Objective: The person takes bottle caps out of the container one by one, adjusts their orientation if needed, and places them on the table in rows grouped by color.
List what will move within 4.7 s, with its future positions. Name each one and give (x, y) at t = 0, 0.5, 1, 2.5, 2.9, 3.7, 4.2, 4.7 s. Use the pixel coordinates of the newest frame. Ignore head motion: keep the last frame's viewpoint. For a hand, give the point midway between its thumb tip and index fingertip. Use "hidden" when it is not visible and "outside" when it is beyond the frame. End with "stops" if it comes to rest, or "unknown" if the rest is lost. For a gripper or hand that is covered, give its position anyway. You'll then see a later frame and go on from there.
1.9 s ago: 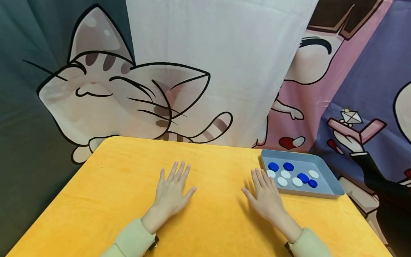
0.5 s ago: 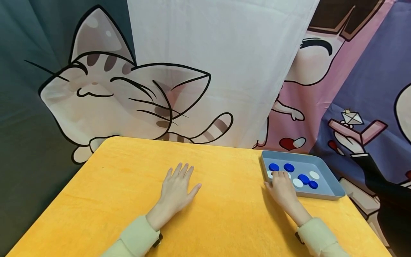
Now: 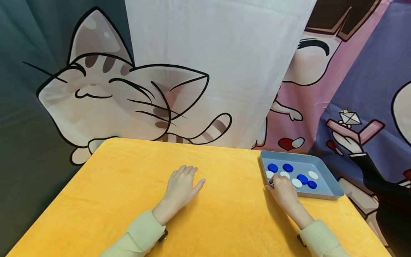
blue-gray plastic tray: (301, 174) (301, 174) (297, 174) (272, 172) (265, 172) (256, 171) (250, 172) (244, 171)
left hand: (201, 175) (201, 174) (201, 174) (199, 176) (199, 176) (204, 170) (206, 166) (206, 163)
right hand: (270, 187) (270, 190) (267, 190) (240, 189) (233, 189) (224, 190) (217, 190) (210, 190)

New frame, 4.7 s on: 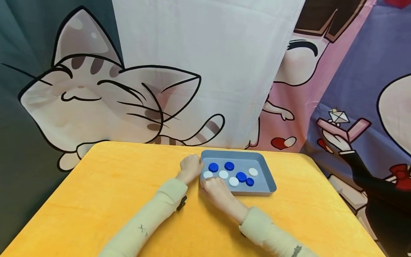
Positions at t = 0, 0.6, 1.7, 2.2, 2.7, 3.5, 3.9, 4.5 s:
blue-gray plastic tray: (238, 172) (236, 172) (218, 170) (215, 169) (212, 169) stops
left hand: (200, 165) (199, 165) (183, 159) (179, 159) stops
right hand: (204, 192) (201, 191) (209, 188) (218, 189) (221, 185) (228, 166) (227, 164) (227, 168)

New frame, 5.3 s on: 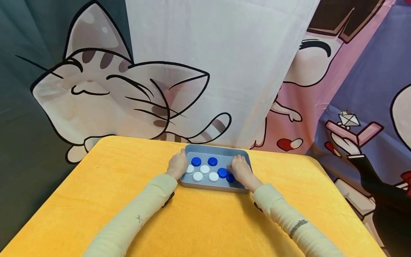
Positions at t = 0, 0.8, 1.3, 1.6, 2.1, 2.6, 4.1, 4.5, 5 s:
white bottle cap: hidden (214, 165) (201, 176) hidden hidden hidden (188, 201) stops
right hand: (231, 167) (211, 165) (196, 176) (189, 188) (184, 199) (184, 203) (190, 183) (201, 171) (210, 162)

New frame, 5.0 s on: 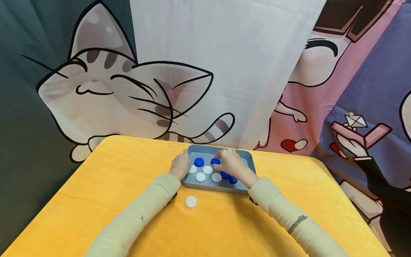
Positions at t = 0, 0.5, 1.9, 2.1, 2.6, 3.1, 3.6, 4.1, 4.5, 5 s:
blue bottle cap: (215, 161) (215, 161) (214, 160) (216, 158) (216, 155) (212, 161) (199, 185) (189, 210) (187, 218) (187, 220)
right hand: (214, 163) (213, 159) (213, 162) (215, 160) (215, 159) (210, 167) (195, 191) (186, 215) (185, 223) (184, 226)

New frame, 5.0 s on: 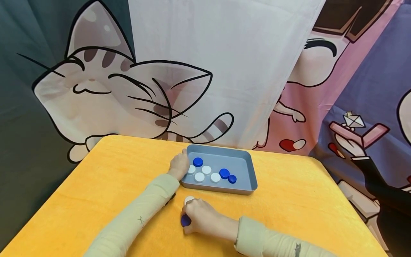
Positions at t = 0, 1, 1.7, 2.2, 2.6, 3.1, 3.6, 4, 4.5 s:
white bottle cap: (215, 177) (215, 177) (215, 177) (215, 177) (213, 178) (213, 177) (213, 171) (209, 177) (207, 189)
right hand: (183, 227) (186, 195) (206, 171) (213, 177) (210, 180) (211, 178) (212, 174) (207, 179) (204, 192)

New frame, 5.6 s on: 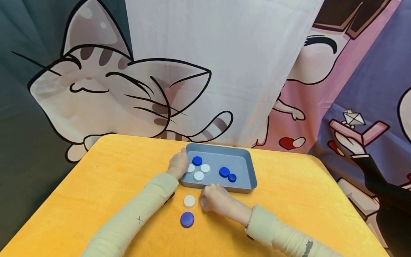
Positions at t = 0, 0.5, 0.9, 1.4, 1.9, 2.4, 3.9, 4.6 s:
right hand: (202, 205) (201, 206) (203, 196) (206, 178) (204, 163) (210, 160) (221, 174) (220, 170)

